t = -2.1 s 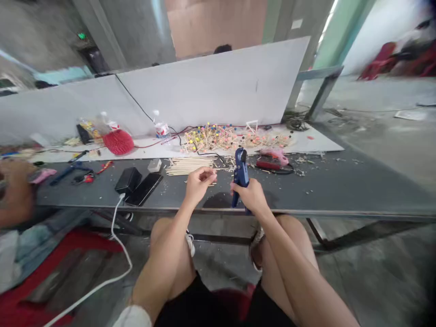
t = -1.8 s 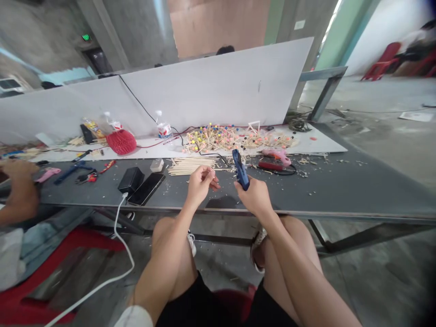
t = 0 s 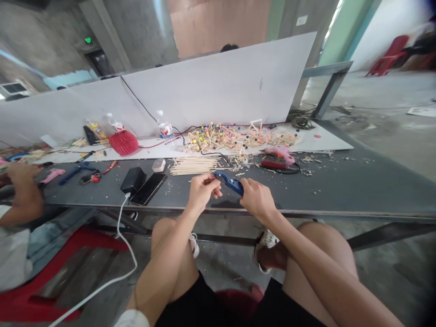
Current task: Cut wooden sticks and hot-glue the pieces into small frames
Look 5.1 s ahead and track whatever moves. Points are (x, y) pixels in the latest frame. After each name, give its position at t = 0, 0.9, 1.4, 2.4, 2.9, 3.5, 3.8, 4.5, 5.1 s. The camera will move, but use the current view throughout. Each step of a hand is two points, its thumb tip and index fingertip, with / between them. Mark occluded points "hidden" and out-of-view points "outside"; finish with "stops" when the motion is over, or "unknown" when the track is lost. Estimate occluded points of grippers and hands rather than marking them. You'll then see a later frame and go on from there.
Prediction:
blue hand cutter: (230, 183) (231, 180) (249, 172) (251, 171) (235, 178) (233, 178) stops
right hand: (247, 192)/(243, 189) (247, 191)/(243, 185) (255, 183)/(253, 174) (255, 183)/(253, 178) (250, 189)/(247, 180) (250, 189)/(247, 183) (248, 190)/(246, 183) (245, 191)/(244, 185) (245, 192)/(245, 187)

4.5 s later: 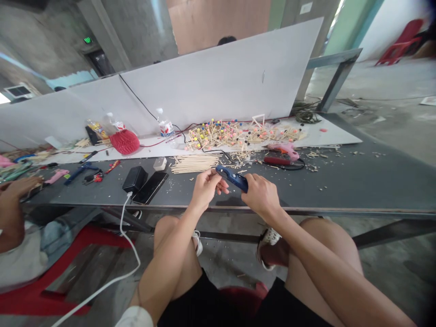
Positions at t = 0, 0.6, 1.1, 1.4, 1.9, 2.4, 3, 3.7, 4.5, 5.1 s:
blue hand cutter: (233, 177) (232, 178) (232, 179) (233, 179) (236, 178) (253, 170) (256, 170) (251, 174) (242, 179) (252, 174)
short wooden stick piece: hidden hidden hidden hidden hidden hidden hidden (218, 172) (225, 179) (227, 176)
left hand: (225, 173)/(222, 179) (224, 174)/(222, 180) (224, 175)/(223, 181) (226, 175)/(224, 184) (227, 176)/(227, 181) (225, 174)/(228, 179) (213, 178)/(215, 179) (221, 175)/(223, 178) (233, 180)/(232, 183) (233, 178)/(228, 176)
right hand: (247, 189)/(246, 183) (247, 190)/(247, 185) (245, 190)/(246, 187) (246, 190)/(247, 187) (249, 188)/(249, 184) (258, 180)/(257, 170) (258, 179)/(258, 174) (261, 185)/(260, 174) (257, 188)/(256, 181) (261, 185)/(260, 178)

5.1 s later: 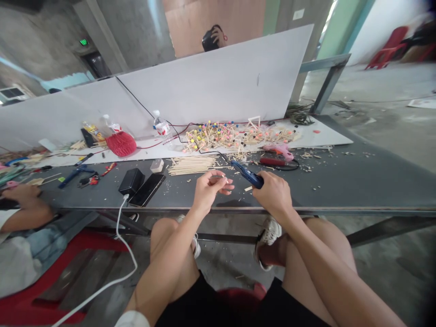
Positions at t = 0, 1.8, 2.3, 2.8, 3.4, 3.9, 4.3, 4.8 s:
blue hand cutter: (248, 174) (264, 159) (288, 152) (276, 154) (271, 160) (269, 162) (255, 164) (259, 162)
long wooden stick: hidden hidden hidden hidden (204, 170) (196, 145) (221, 165) (222, 164)
left hand: (229, 179)/(225, 177) (187, 161)/(189, 162) (195, 164)/(199, 160) (195, 173)/(200, 173) (200, 173)/(203, 174) (199, 149)/(201, 147) (207, 153)/(205, 158) (219, 159)/(217, 161)
right hand: (257, 186)/(256, 179) (257, 172)/(259, 169) (269, 159)/(272, 153) (258, 164)/(262, 161) (254, 169)/(259, 166) (253, 173)/(256, 173) (239, 174)/(242, 175) (242, 173)/(246, 171)

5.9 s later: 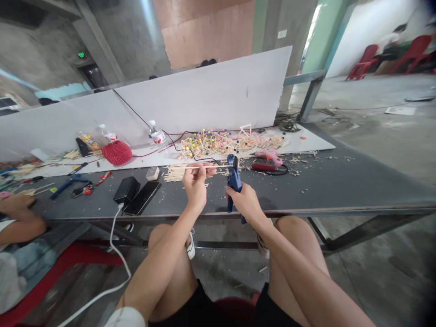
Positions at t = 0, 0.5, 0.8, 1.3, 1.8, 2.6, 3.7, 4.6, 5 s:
blue hand cutter: (234, 178) (235, 175) (234, 174) (232, 173) (231, 173) (243, 167) (248, 167) (255, 164) (255, 163)
long wooden stick: (208, 167) (208, 167) (207, 166) (206, 166) (204, 166) (209, 168) (236, 176) (244, 170) (243, 171)
left hand: (205, 166)/(202, 166) (207, 166)/(204, 167) (204, 166)/(202, 167) (202, 166)/(200, 167) (201, 165)/(199, 167) (213, 167)/(213, 170) (204, 190)/(205, 192) (233, 191)/(232, 192) (233, 192)/(232, 193)
right hand: (228, 187)/(227, 191) (230, 186)/(230, 191) (228, 185)/(228, 193) (226, 184)/(226, 192) (225, 183)/(226, 190) (228, 175)/(232, 181) (232, 173)/(237, 177) (240, 169)/(246, 174) (239, 169)/(246, 174)

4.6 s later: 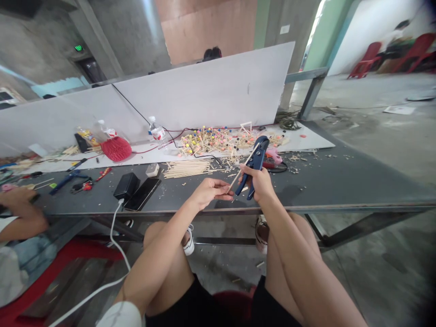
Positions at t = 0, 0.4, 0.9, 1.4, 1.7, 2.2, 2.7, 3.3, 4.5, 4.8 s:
blue hand cutter: (255, 161) (255, 160) (256, 160) (256, 161) (256, 160) (255, 160) (251, 160) (250, 161) (234, 180) (227, 184)
long wooden stick: (244, 167) (243, 168) (244, 167) (243, 167) (243, 166) (243, 167) (239, 167) (239, 168) (227, 155) (230, 160)
short wooden stick piece: (230, 188) (230, 189) (231, 188) (231, 187) (231, 186) (231, 185) (228, 185) (228, 185) (214, 181) (214, 183)
left hand: (233, 188)/(231, 188) (233, 188)/(231, 189) (233, 188)/(232, 188) (231, 188)/(231, 187) (233, 188)/(231, 188) (232, 186)/(231, 186) (228, 187)/(230, 185) (229, 189)/(231, 186) (218, 181)/(215, 167) (217, 186)/(215, 168)
right hand: (240, 166)/(245, 171) (239, 166)/(246, 171) (240, 166)/(245, 170) (239, 167)/(244, 170) (239, 166)/(245, 170) (236, 169)/(240, 169) (233, 170)/(237, 169) (232, 171)/(236, 169) (230, 192)/(234, 194) (228, 197)/(231, 198)

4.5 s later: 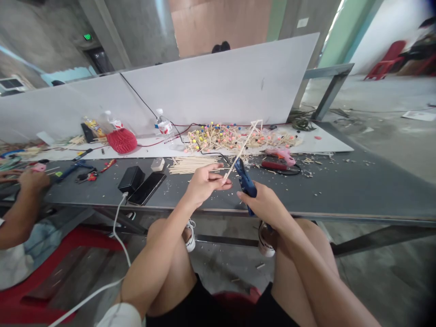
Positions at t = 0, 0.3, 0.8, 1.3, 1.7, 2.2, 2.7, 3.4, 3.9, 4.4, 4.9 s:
blue hand cutter: (245, 180) (238, 184) (233, 189) (231, 190) (229, 189) (230, 188) (233, 183) (235, 179) stops
long wooden stick: (240, 153) (242, 158) (242, 166) (243, 169) (242, 169) (240, 170) (244, 165) (248, 161) (254, 158) (249, 161) (246, 160)
short wooden stick piece: (224, 180) (223, 182) (223, 184) (222, 186) (220, 185) (211, 181) hidden hidden hidden hidden hidden
left hand: (229, 181)/(225, 165) (227, 185)/(224, 167) (224, 188)/(225, 170) (223, 191)/(225, 173) (219, 189)/(222, 174) (208, 181)/(210, 182) (224, 179)/(221, 186) (225, 174)/(225, 182) (223, 175)/(219, 186) (220, 177)/(222, 182) (224, 173)/(219, 187)
right hand: (240, 193)/(244, 195) (238, 198)/(241, 199) (235, 202)/(240, 205) (236, 203)/(241, 206) (232, 202)/(236, 204) (233, 200)/(238, 204) (234, 194)/(238, 197) (235, 192)/(237, 197) stops

